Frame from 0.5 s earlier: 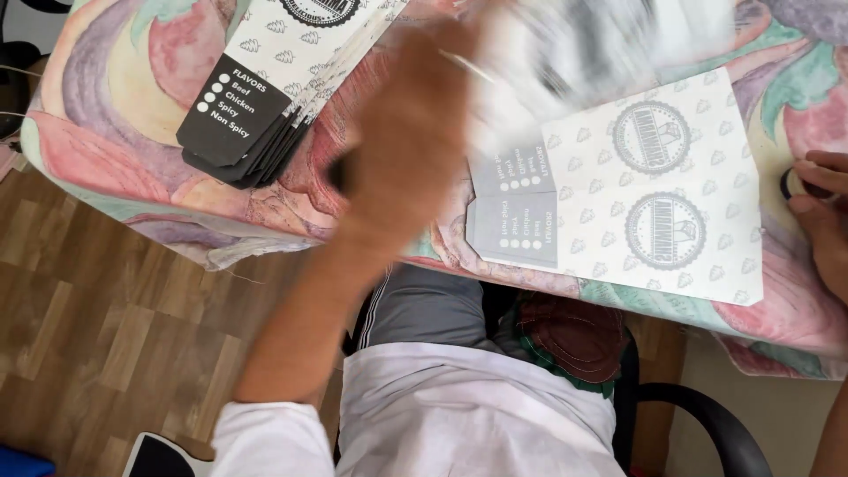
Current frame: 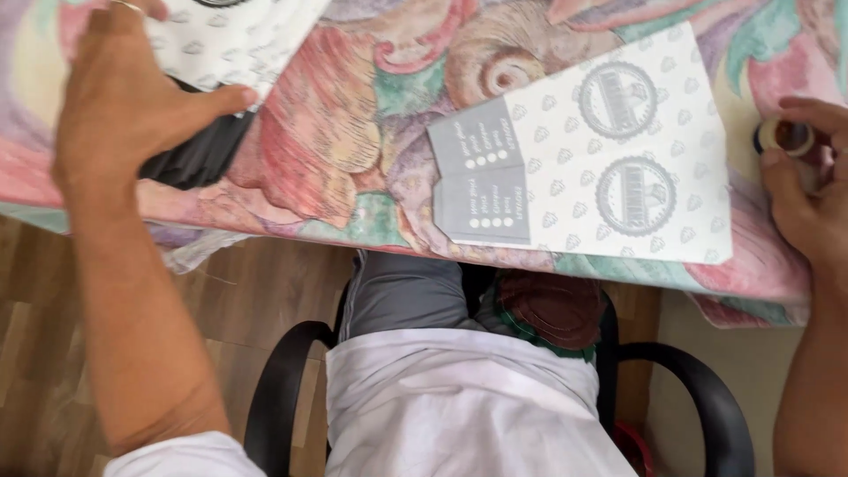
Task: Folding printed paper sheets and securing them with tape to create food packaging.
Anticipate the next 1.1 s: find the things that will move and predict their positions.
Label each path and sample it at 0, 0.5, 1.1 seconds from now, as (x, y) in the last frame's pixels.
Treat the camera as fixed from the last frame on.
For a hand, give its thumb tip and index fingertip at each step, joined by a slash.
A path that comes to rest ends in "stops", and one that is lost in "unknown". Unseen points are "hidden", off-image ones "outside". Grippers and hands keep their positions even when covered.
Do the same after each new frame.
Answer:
folded black-and-white printed paper package: (219, 42) (242, 56) (242, 56)
right hand: (776, 153)/(786, 114) (625, 254)/(634, 226) (623, 256)/(638, 222)

